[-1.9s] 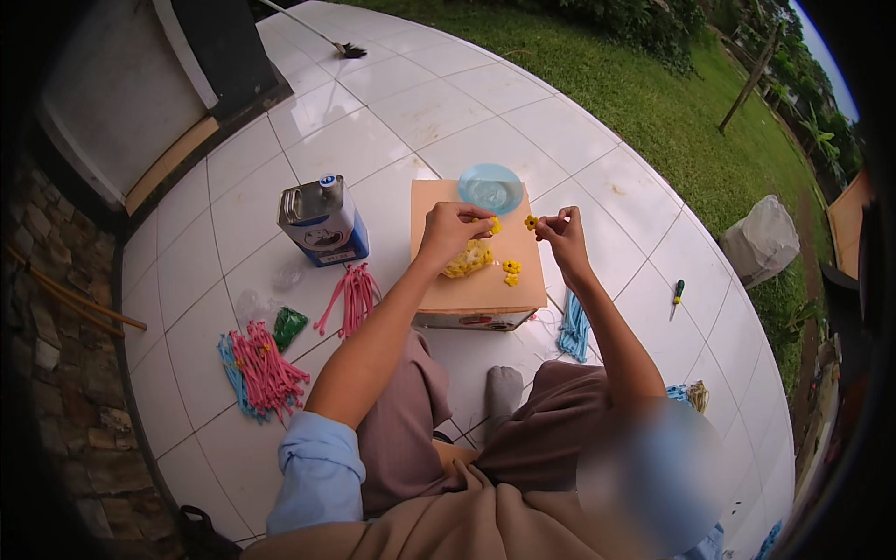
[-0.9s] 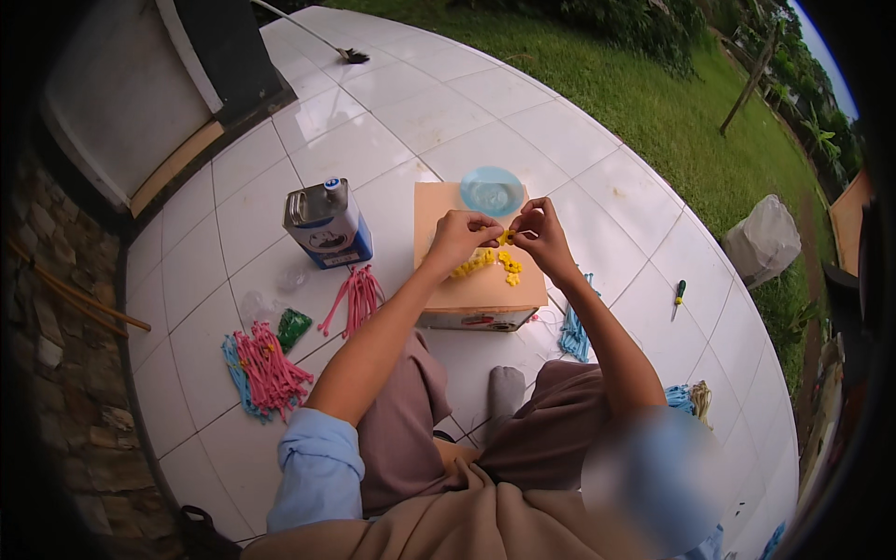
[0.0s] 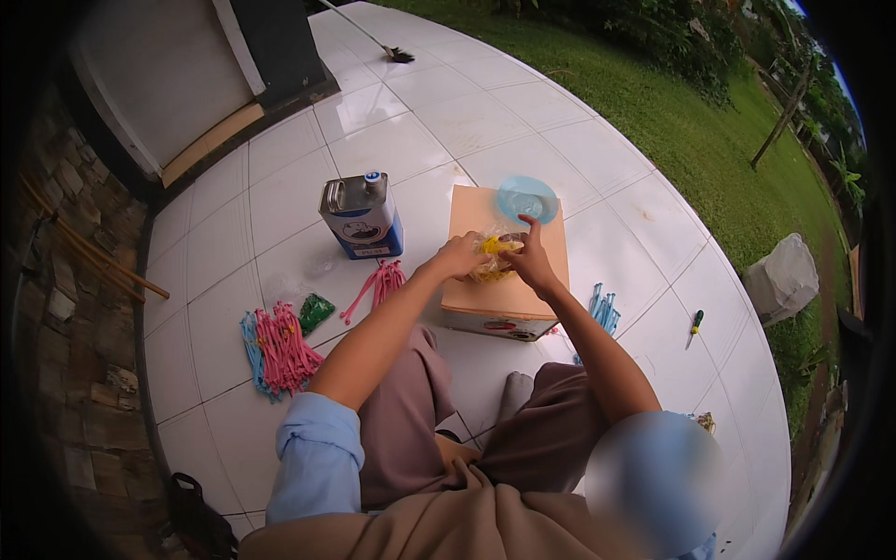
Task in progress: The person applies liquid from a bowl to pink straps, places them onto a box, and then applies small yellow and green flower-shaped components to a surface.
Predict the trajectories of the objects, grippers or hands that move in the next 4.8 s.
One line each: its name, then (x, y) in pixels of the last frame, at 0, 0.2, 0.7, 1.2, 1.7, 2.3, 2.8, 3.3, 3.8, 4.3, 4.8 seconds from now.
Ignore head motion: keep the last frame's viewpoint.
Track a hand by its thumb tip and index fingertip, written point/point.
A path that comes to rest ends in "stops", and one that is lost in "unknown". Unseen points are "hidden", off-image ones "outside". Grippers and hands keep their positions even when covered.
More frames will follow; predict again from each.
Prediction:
clear bag of yellow flowers: (490, 256) (466, 251) (337, 287) (337, 295) stops
clear bag of green flowers: (315, 311) (315, 311) (315, 311) (313, 310) (277, 278) (489, 257) (483, 246) (483, 252) (475, 248) stops
left hand: (476, 248)/(471, 236) (447, 232)/(449, 222) (337, 290)/(331, 286) (301, 304)/(295, 293) (268, 295)/(258, 285) (466, 213)/(464, 228) (477, 229)/(461, 211) (470, 234)/(465, 221) (470, 246)/(463, 241) (463, 257)/(463, 233) (464, 250)/(468, 227)
right hand: (499, 249)/(516, 218) (475, 236)/(479, 201) (354, 271)/(353, 243) (311, 299)/(290, 279) (300, 280)/(285, 253) (502, 228)/(515, 180) (500, 224)/(503, 196) (495, 236)/(484, 209) (488, 254)/(484, 224) (481, 242)/(490, 215) (491, 232)/(508, 210)

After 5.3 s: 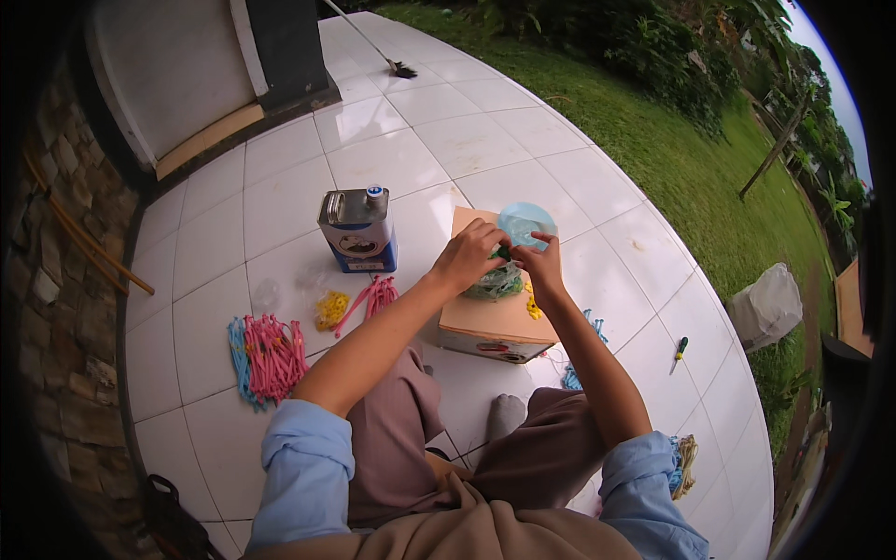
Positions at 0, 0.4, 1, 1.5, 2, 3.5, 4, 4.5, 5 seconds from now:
clear bag of green flowers: (494, 281) (494, 281) (494, 281) (492, 264) (482, 266) (499, 266) (499, 266) (499, 266) (487, 270)
left hand: (500, 261)/(506, 244) (506, 241)/(507, 230) (500, 298)/(501, 293) (474, 281)/(457, 263) (478, 282)/(464, 259) (510, 274)/(512, 263) (500, 298)/(501, 289) (492, 296)/(489, 289) (482, 275)/(463, 245)
right hand: (512, 249)/(533, 233) (515, 241)/(534, 223) (527, 291)/(523, 275) (489, 229)/(484, 216) (491, 253)/(490, 228) (521, 271)/(527, 241) (509, 296)/(517, 275) (519, 300)/(527, 272) (497, 270)/(517, 236)

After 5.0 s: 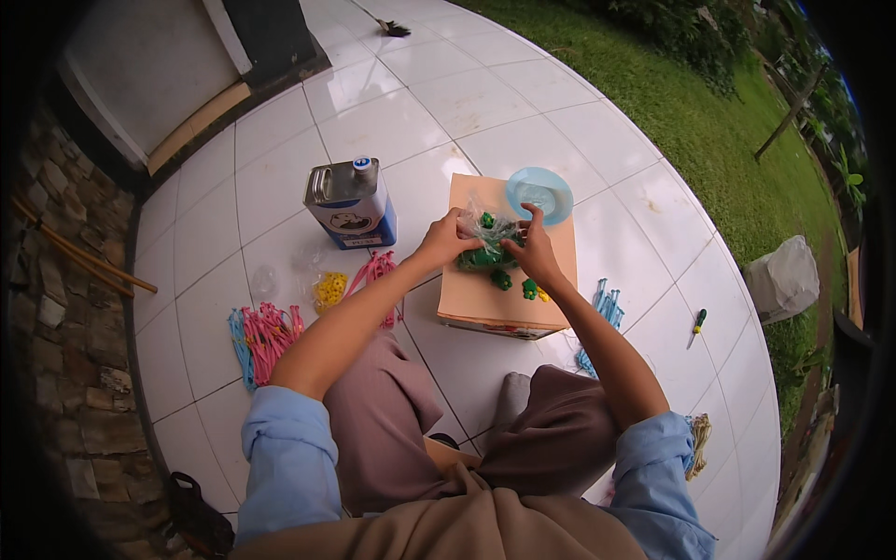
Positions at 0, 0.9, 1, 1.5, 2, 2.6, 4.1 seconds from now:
clear bag of green flowers: (486, 248) (317, 328) (309, 324) (317, 326) stops
light blue bowl: (539, 196) (539, 196) (539, 196) (539, 196) (533, 199) (542, 221) (541, 215)
yellow plastic flower: hidden hidden hidden hidden (532, 269) (535, 271) (498, 244)
left hand: (484, 246)/(463, 213) (326, 343)/(311, 337) (320, 339)/(301, 331) (384, 261)/(374, 240) (511, 211)/(510, 187) (533, 267)/(518, 263) (490, 240)/(488, 235)
right hand: (501, 241)/(523, 201) (337, 327)/(330, 298) (330, 321)/(323, 293) (443, 242)/(435, 218) (556, 215)/(581, 195) (577, 239)/(573, 219) (554, 248)/(537, 229)

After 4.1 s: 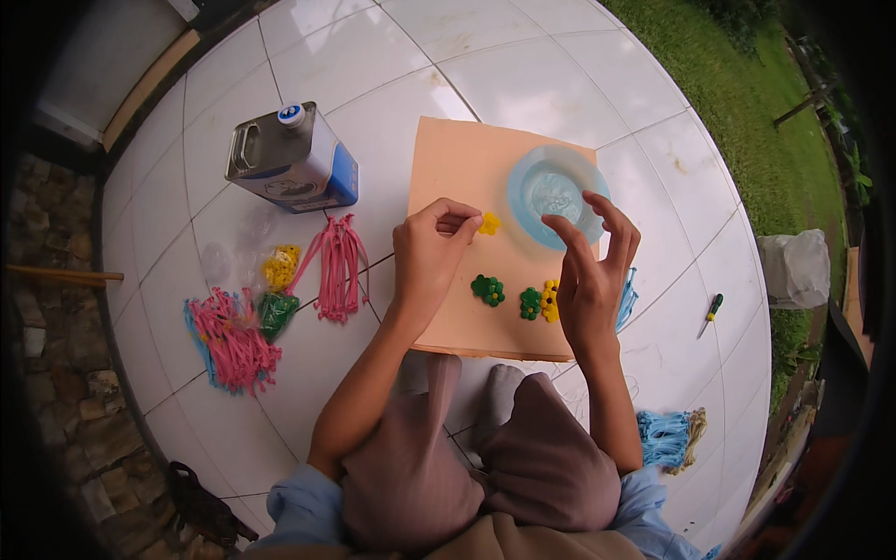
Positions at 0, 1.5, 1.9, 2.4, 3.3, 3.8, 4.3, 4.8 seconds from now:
green plastic flower: (482, 286) (510, 241) (508, 229) (504, 231) (488, 247) stops
green plastic flower: hidden (494, 286) (494, 286) (494, 286) (493, 288) (511, 272) (515, 264) (518, 262)
left hand: (477, 223)/(474, 214) (495, 241)/(502, 236) (492, 229)/(496, 233) (489, 228)/(491, 232) (490, 300)/(490, 283) (488, 280)/(492, 270) (492, 273)/(499, 268) (488, 287)/(501, 272)
right hand: (573, 248)/(551, 223) (517, 248)/(546, 213) (530, 270)/(512, 239) (546, 264)/(527, 231) (586, 247)/(570, 214) (573, 282)/(548, 255) (561, 278)/(530, 262) (582, 278)/(562, 248)

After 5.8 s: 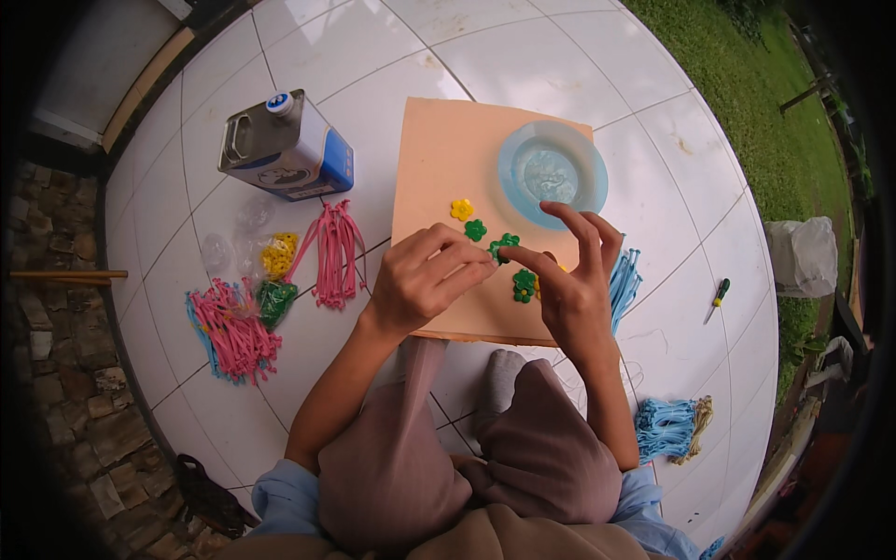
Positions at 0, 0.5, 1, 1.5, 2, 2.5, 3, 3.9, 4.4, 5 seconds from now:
green plastic flower: (524, 280) (524, 280) (524, 280) (524, 262) (525, 248) stops
green plastic flower: (522, 293) (522, 293) (522, 293) (522, 293) (522, 293) (522, 293) (531, 286) (513, 277) stops
left hand: (476, 271)/(485, 262) (484, 267)/(481, 262) (509, 280)/(510, 266) (513, 255)/(512, 248) (510, 246)/(507, 240) (511, 268)/(505, 256) (509, 291)/(514, 279) (500, 287)/(496, 281) (500, 276)/(488, 272) (529, 288)/(537, 274)
right hand: (552, 264)/(516, 249) (588, 229)/(563, 203) (592, 215)/(569, 192) (583, 277)/(561, 249) (569, 271)/(536, 252) (591, 280)/(568, 249) (584, 289)/(560, 261) (594, 241)/(572, 209) (591, 216)/(563, 193) (604, 286)/(587, 258)

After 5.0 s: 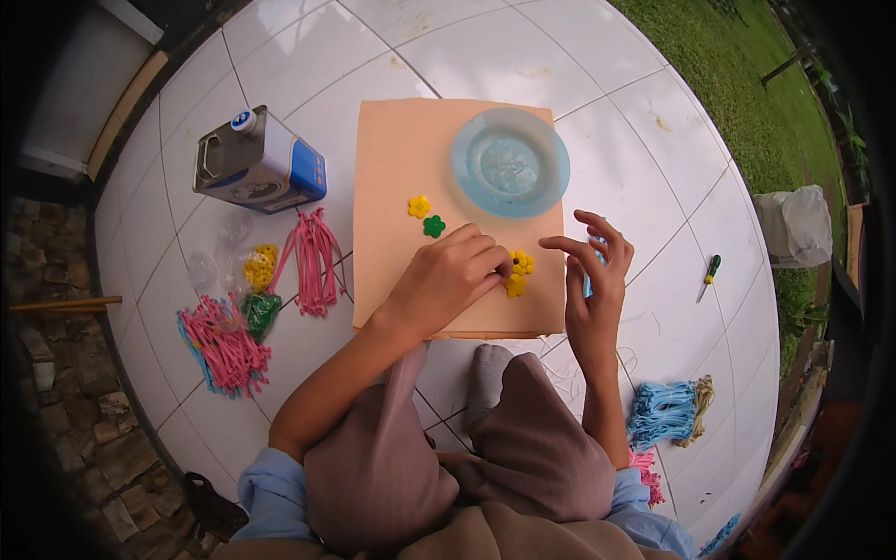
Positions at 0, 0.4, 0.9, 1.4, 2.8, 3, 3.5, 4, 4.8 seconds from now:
yellow plastic flower: (510, 272) (514, 261) (501, 268) (501, 289) stops
yellow plastic flower: (515, 287) (515, 287) (515, 287) (536, 278) (485, 216) (483, 224) (506, 257) (512, 262) (512, 262)
yellow plastic flower: (521, 262) (521, 262) (521, 262) (521, 262) (521, 262) (521, 262) (529, 259) (527, 260) (526, 241)
left hand: (496, 280)/(502, 265) (489, 278)/(502, 268) (475, 285)/(491, 272) (486, 299)/(491, 293) (472, 219)/(471, 212) (470, 226)/(467, 218) (496, 255)/(495, 249) (518, 250)/(521, 237) (511, 242)/(507, 237)
right hand: (575, 272)/(551, 245) (562, 281)/(532, 263) (553, 282)/(557, 255) (541, 287)/(566, 262) (536, 237)/(500, 224) (556, 241)/(541, 212) (537, 258)/(550, 235) (532, 268)/(561, 241) (556, 283)/(534, 245)

